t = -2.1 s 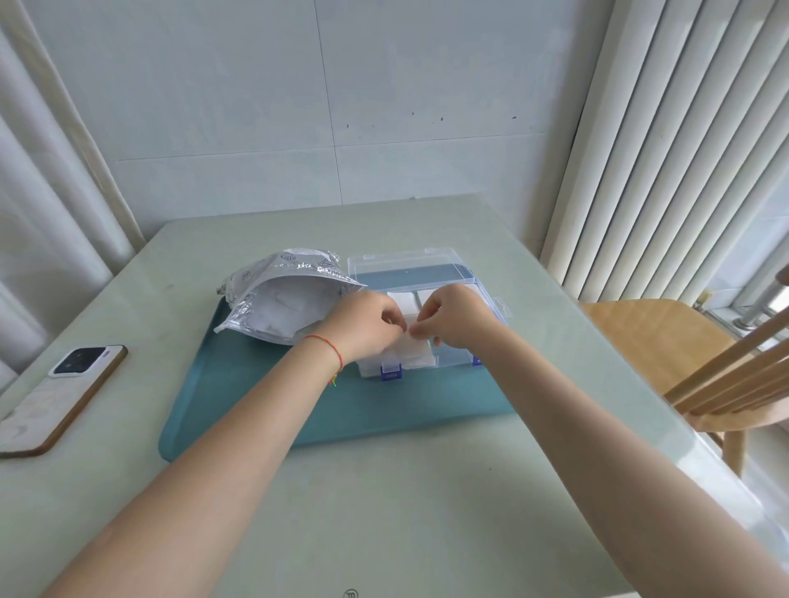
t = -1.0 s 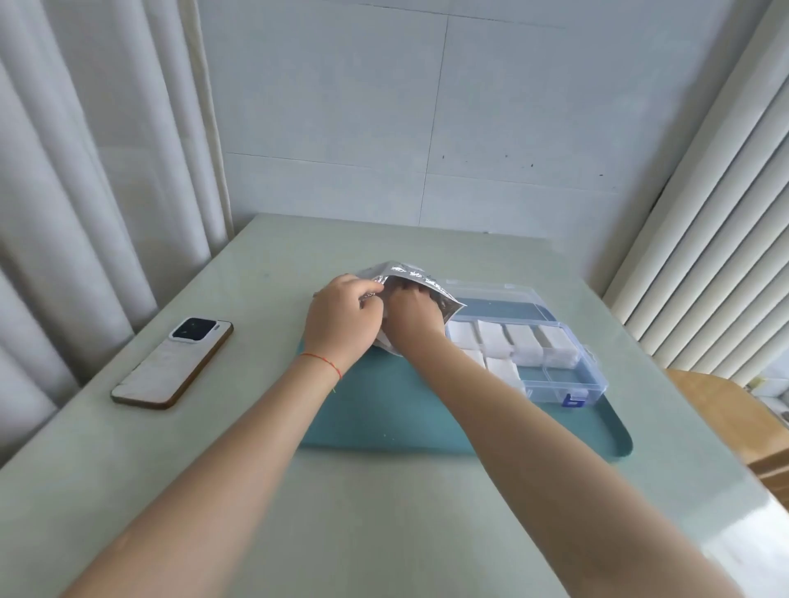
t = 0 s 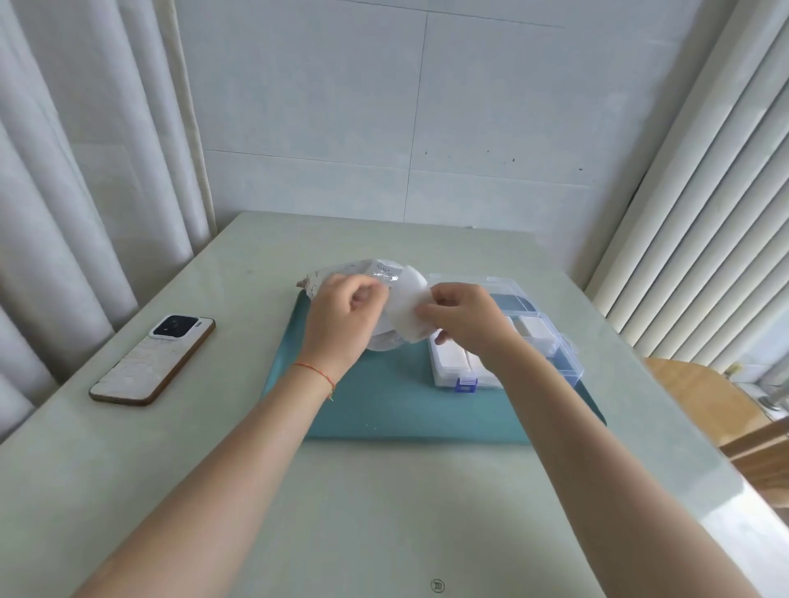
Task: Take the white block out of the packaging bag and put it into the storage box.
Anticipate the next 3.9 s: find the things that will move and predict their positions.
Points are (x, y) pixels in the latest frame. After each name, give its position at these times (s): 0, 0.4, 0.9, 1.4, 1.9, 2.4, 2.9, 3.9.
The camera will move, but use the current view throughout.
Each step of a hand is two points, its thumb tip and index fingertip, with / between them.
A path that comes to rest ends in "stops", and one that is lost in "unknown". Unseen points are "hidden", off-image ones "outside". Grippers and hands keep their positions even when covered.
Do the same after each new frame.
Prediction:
small stack of white square pads: (409, 305) (446, 318) (420, 324) (430, 335) (427, 342) (414, 347) (438, 338) (478, 325)
left hand: (377, 290)/(385, 291) (390, 305)/(398, 316) (401, 332)/(426, 317) (407, 355)/(422, 332) (420, 342)/(430, 340) (422, 345)/(449, 333) (470, 320)/(475, 312) (508, 353)/(514, 315)
right hand: (427, 312)/(421, 318) (453, 323)/(451, 320) (432, 323)/(452, 329) (459, 317)/(450, 312) (441, 317)/(437, 315) (395, 379)/(405, 320) (426, 360)/(422, 300) (479, 320)/(475, 316)

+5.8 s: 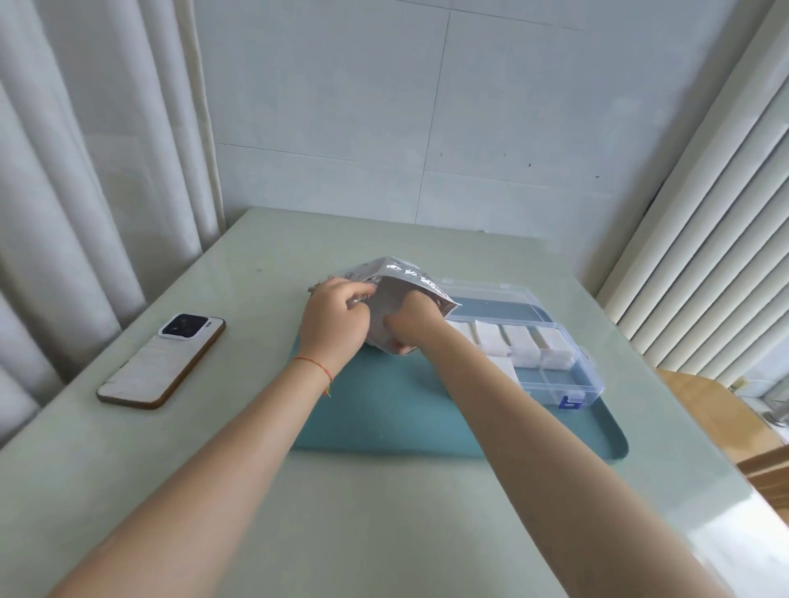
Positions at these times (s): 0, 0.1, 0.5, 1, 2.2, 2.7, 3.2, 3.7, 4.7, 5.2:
thick stack of white square pads: hidden hidden (395, 303) (439, 328) (466, 326) (477, 344) (484, 335) (465, 341) (463, 338) (467, 328)
left hand: (349, 305)/(372, 285) (354, 303)/(377, 283) (358, 301)/(378, 277) (389, 309)/(393, 311) (450, 336)/(451, 337) (458, 331)/(454, 332) (443, 323)/(445, 337) (450, 321)/(461, 335) (445, 328)/(462, 337) (448, 327)/(465, 332)

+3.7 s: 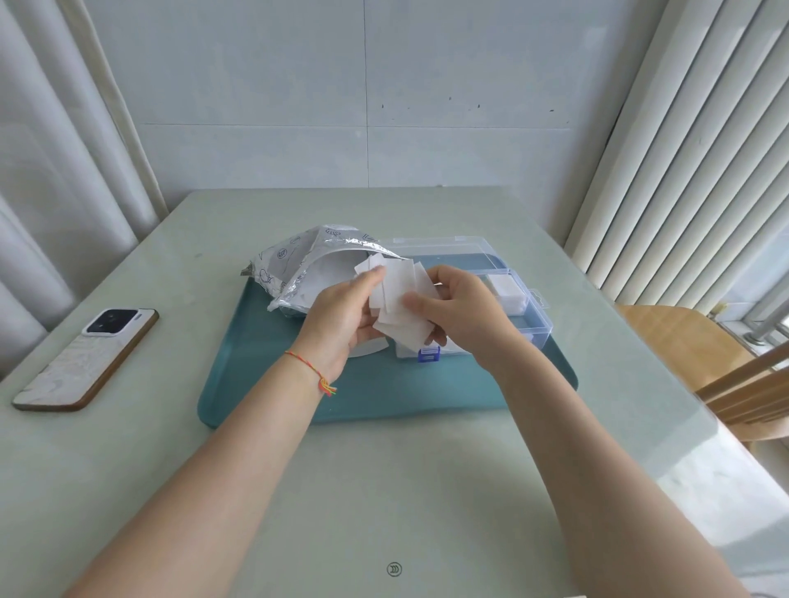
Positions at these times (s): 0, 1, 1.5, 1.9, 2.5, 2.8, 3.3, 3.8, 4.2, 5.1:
thick stack of white square pads: (399, 297) (397, 294) (400, 284) (378, 295) (395, 302) (382, 292) (388, 303) (396, 312) (394, 320) (394, 289)
left hand: (380, 279)/(394, 291) (377, 287)/(395, 293) (379, 285)/(399, 288) (378, 307)/(379, 309) (398, 317)/(406, 312) (386, 310)/(392, 307) (394, 297)/(404, 290) (399, 295)/(416, 291) (402, 303)/(418, 299) (399, 281)/(417, 294)
right hand: (409, 296)/(414, 295) (420, 292)/(420, 290) (425, 289)/(425, 277) (437, 271)/(440, 274) (413, 295)/(409, 279) (435, 265)/(437, 266) (407, 289)/(421, 291) (423, 285)/(418, 296) (386, 297)/(397, 286) (384, 299)/(396, 289)

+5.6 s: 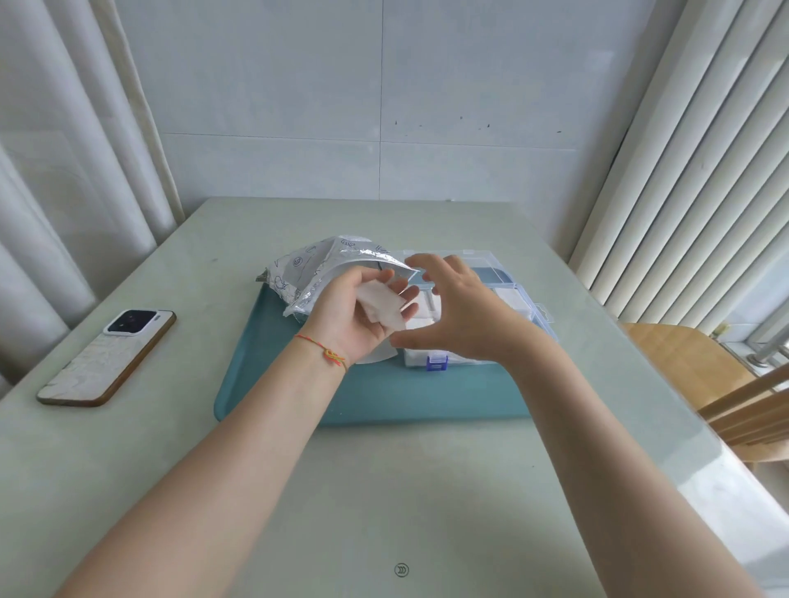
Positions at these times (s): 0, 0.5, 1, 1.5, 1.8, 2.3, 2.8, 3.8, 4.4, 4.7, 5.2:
thick stack of white square pads: (383, 305) (406, 299) (390, 275) (388, 283) (403, 290) (400, 290) (390, 291) (392, 292) (389, 292) (393, 293) (337, 324)
left hand: (387, 273)/(399, 275) (424, 244)/(438, 272) (403, 244)/(416, 254) (390, 259)/(412, 262) (408, 229)/(441, 274) (416, 267)/(429, 261) (412, 267)/(417, 259) (422, 271)/(422, 262) (414, 266)/(417, 259) (419, 272)/(426, 262) (363, 312)/(365, 317)
right hand: (390, 340)/(401, 261) (384, 340)/(399, 238) (382, 299)/(386, 226) (404, 294)/(407, 285) (408, 280)/(414, 275) (385, 326)/(375, 230) (382, 313)/(388, 263) (387, 312)/(383, 260) (384, 315)/(385, 263) (384, 313)/(388, 259) (379, 327)/(368, 331)

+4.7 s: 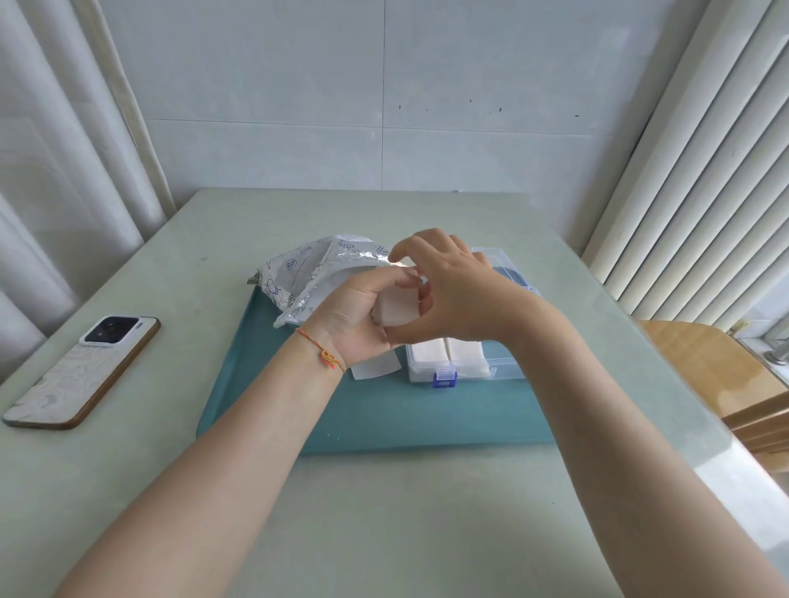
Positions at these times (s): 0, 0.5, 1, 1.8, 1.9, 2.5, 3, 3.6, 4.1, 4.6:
thick stack of white square pads: (397, 305) (334, 339) (317, 342) (367, 302) (381, 291) (413, 272) (414, 292) (411, 295) (416, 294) (412, 300)
single white square pad: (376, 365) (376, 365) (360, 363) (391, 290) (396, 285) hidden hidden hidden hidden hidden
left hand: (426, 283)/(434, 270) (362, 327)/(365, 330) (324, 317)/(341, 329) (368, 297)/(381, 285) (376, 289)/(396, 279) (418, 258)/(423, 259) (440, 270)/(446, 260) (443, 270)/(441, 265) (444, 277)/(450, 264) (444, 275)/(441, 260)
right hand: (386, 328)/(390, 265) (381, 341)/(368, 345) (358, 365)/(358, 357) (402, 278)/(409, 287) (406, 273)/(414, 281) (402, 303)/(413, 227) (403, 315)/(415, 267) (396, 319)/(411, 257) (391, 316)/(402, 260) (404, 321)/(388, 236)

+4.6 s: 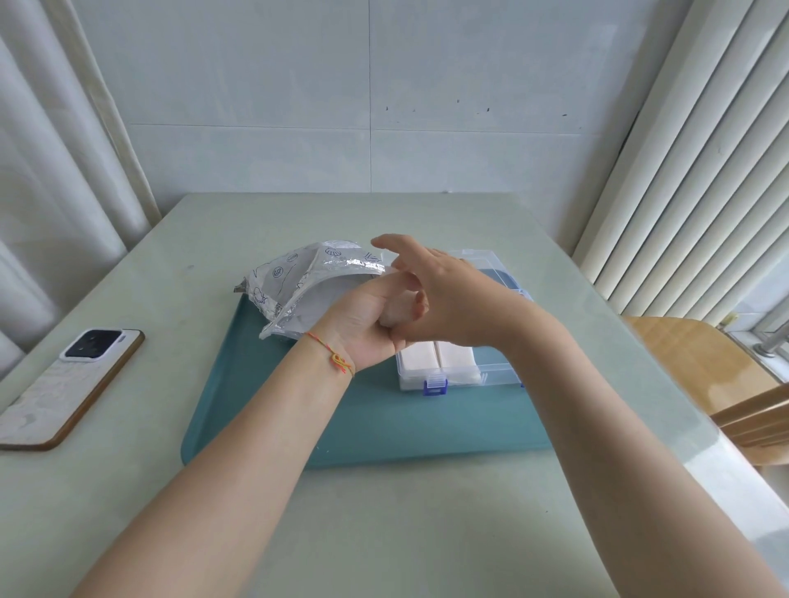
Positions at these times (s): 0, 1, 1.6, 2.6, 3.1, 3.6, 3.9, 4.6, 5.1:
thick stack of white square pads: (399, 308) (400, 296) (398, 273) (388, 270) (424, 294) (462, 307) (447, 317) (433, 315) (438, 310)
left hand: (431, 283)/(428, 267) (443, 293)/(442, 273) (436, 295)/(437, 267) (413, 285)/(431, 279) (455, 329)/(451, 311) (483, 304)/(500, 304) (476, 301)/(476, 293) (466, 298)/(462, 288) (471, 326)/(461, 312)
right hand: (392, 330)/(374, 243) (399, 323)/(386, 237) (382, 284)/(390, 262) (368, 278)/(381, 256) (437, 292)/(417, 287) (469, 291)/(468, 298) (441, 342)/(438, 265) (429, 329)/(414, 252) (458, 293)/(444, 288)

